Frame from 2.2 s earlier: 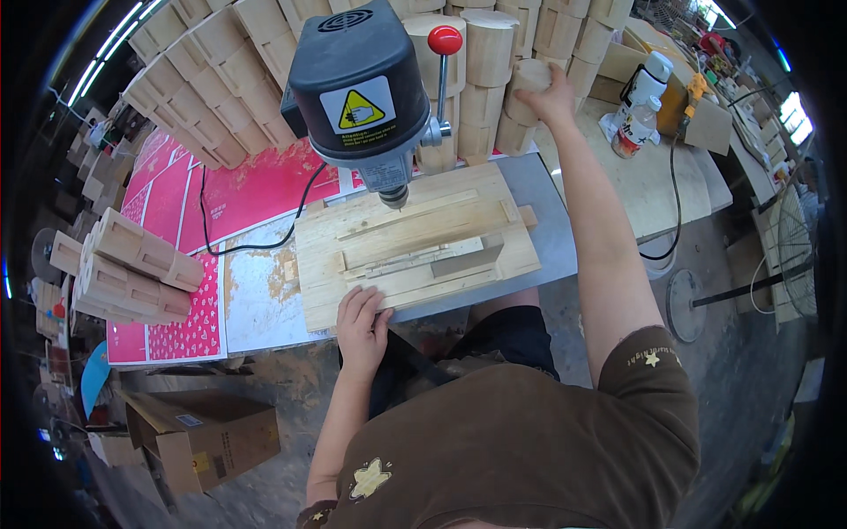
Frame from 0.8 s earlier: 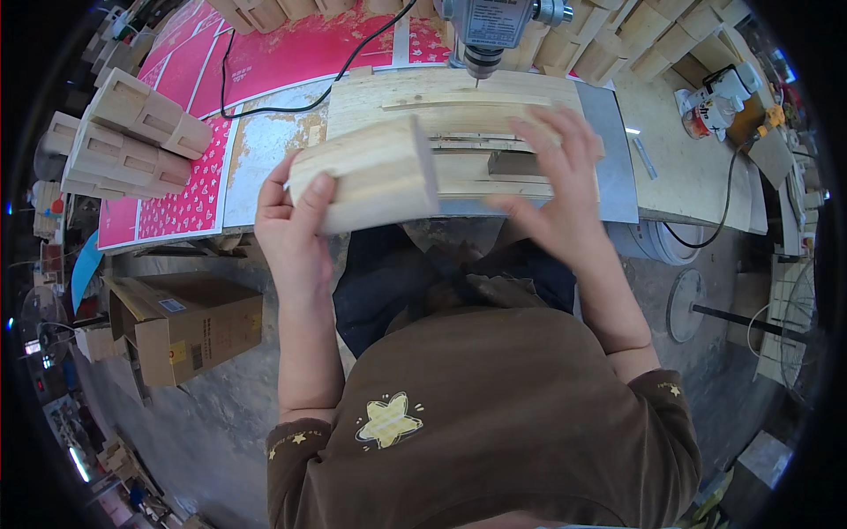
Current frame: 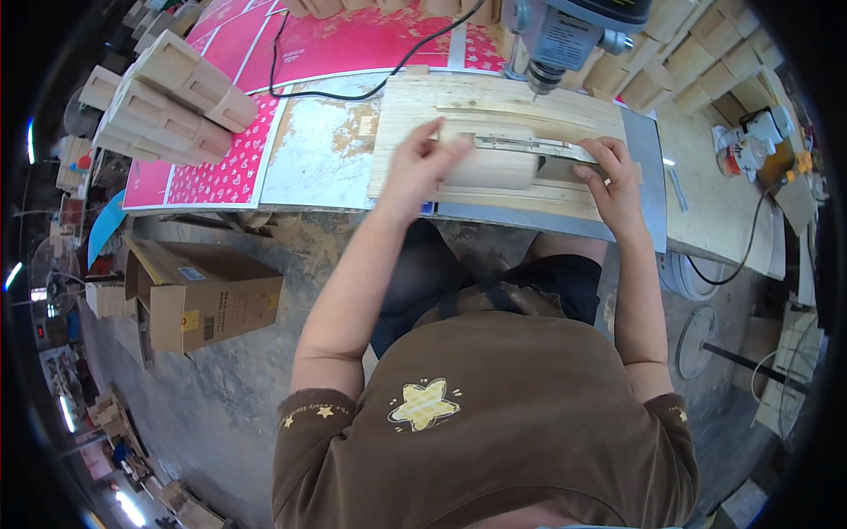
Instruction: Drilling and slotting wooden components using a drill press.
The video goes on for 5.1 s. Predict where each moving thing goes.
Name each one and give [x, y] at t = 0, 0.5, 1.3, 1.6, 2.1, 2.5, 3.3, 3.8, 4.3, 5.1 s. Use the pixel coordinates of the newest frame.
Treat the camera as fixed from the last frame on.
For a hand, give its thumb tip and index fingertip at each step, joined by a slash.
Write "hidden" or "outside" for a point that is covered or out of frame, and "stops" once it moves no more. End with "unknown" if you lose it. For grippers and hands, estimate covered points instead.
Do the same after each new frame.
slotted wooden cylinder block: [487, 156] [510, 150] [498, 126] [502, 123] [509, 124] [501, 121] [530, 127] [529, 127] [436, 133] [523, 140]
drill press feed lever with red knob: hidden hidden hidden hidden [627, 90] outside [614, 84] hidden hidden hidden
left hand: [466, 144]/[440, 127] [490, 188]/[466, 143] [474, 160]/[463, 119] [477, 159]/[464, 118] [482, 161]/[465, 117] [480, 161]/[466, 120] [503, 162]/[488, 118] [509, 155]/[497, 125] [421, 156]/[408, 145] [498, 171]/[476, 142]
right hand: [578, 170]/[582, 144] [582, 157]/[594, 130] [633, 35]/[642, 16] outside [619, 126]/[609, 118] [660, 14]/[654, 23] [600, 118]/[600, 117] outside [596, 151]/[603, 131] [589, 155]/[595, 129]

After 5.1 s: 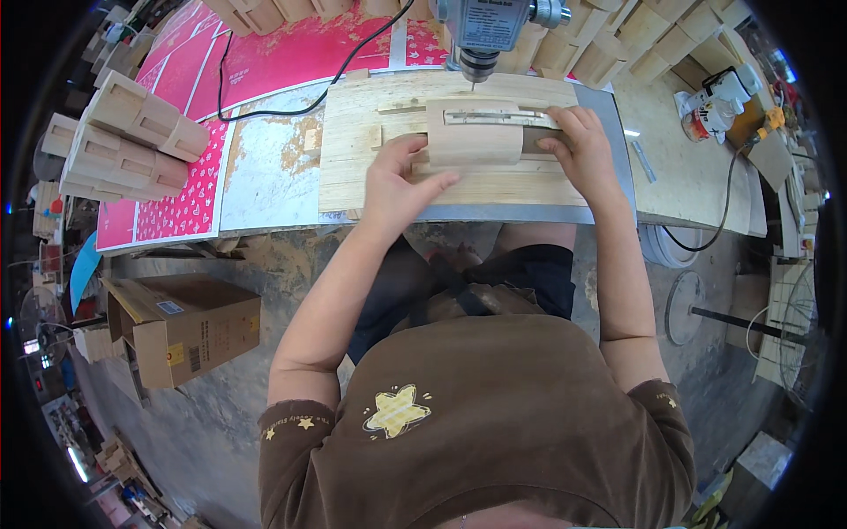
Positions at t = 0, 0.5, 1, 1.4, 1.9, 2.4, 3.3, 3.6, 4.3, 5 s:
slotted wooden cylinder block: [474, 132] [447, 116] [448, 116] [450, 117] [486, 116] [483, 116] [481, 116] [410, 156] [427, 155] [448, 115]
drill press feed lever with red knob: hidden hidden outside [569, 60] [569, 60] [570, 60] hidden hidden hidden hidden
left hand: [450, 169]/[425, 141] [426, 161]/[408, 120] [427, 160]/[411, 121] [428, 159]/[412, 119] [454, 158]/[439, 119] [458, 157]/[443, 117] [457, 152]/[443, 126] [390, 192]/[376, 173] [397, 131]/[393, 157] [430, 159]/[405, 115]
right hand: [545, 140]/[549, 112] [534, 93]/[545, 63] outside [552, 103]/[551, 97] outside [560, 97]/[553, 96] [547, 110]/[559, 91] [537, 142]/[548, 119] [533, 152]/[543, 130] [527, 106]/[542, 59]

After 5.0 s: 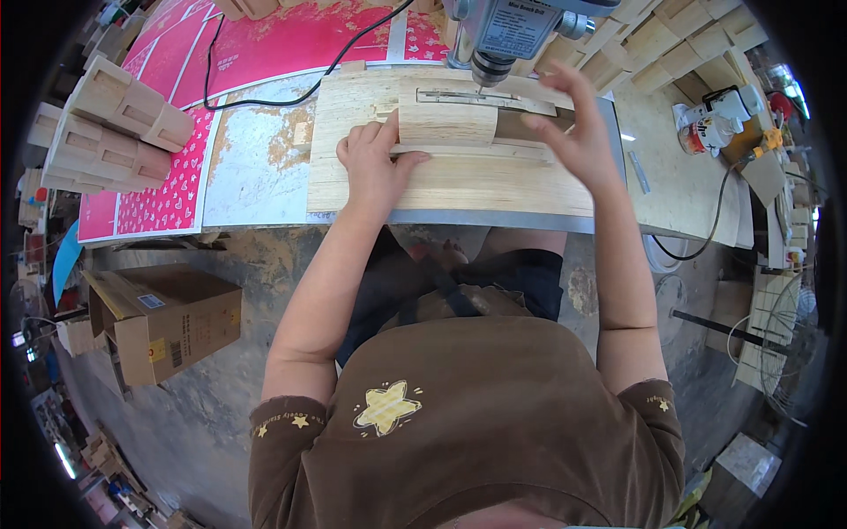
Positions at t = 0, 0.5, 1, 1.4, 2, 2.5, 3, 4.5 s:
slotted wooden cylinder block: [447, 114] [448, 114] [451, 114] [488, 114] [487, 115] [487, 115] [303, 137] hidden
wooden jig board with metal guide: [450, 144] [448, 146] [449, 144] [454, 143] [454, 141] [456, 141] [433, 148] [410, 127]
drill press feed lever with red knob: hidden [621, 20] [586, 70] [586, 70] [585, 70] [619, 6] hidden hidden
left hand: [425, 158]/[402, 111] [427, 158]/[403, 112] [425, 156]/[403, 111] [460, 158]/[440, 110] [458, 156]/[441, 111] [471, 150]/[443, 114] [296, 177]/[271, 147] unknown
right hand: [533, 112]/[554, 65] outside [572, 108]/[569, 110] outside [571, 112]/[566, 108] outside [564, 177]/[569, 158] [556, 209]/[561, 194]

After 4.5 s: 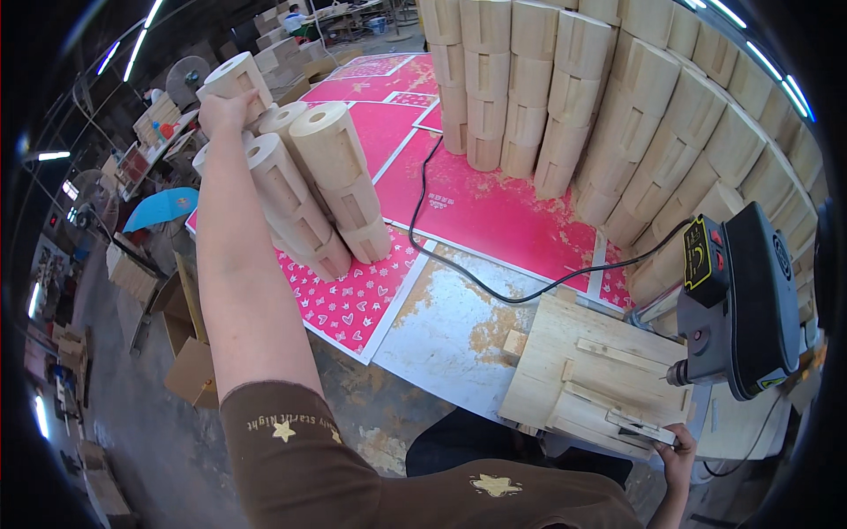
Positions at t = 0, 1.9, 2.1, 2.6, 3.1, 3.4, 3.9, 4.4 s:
slotted wooden cylinder block: hidden [667, 460] [631, 455] [550, 407] [565, 394] [598, 392] [617, 391] [617, 357]
wooden jig board with metal guide: [598, 377] [649, 393] [649, 393] [627, 404] [617, 393] [616, 394] [609, 390] [610, 386]
left hand: [257, 93]/[225, 102] [658, 494]/[667, 429] [627, 483]/[620, 423] [552, 407]/[532, 372] [579, 388]/[552, 362] [606, 408]/[580, 362] [603, 430]/[600, 370] [588, 394]/[592, 357]
right hand: [654, 448]/[661, 438] [669, 515]/[745, 440] [622, 509]/[709, 441] [645, 438]/[667, 415] [661, 413]/[671, 396] [663, 413]/[673, 396] [664, 409]/[676, 391] [665, 384]/[679, 365]

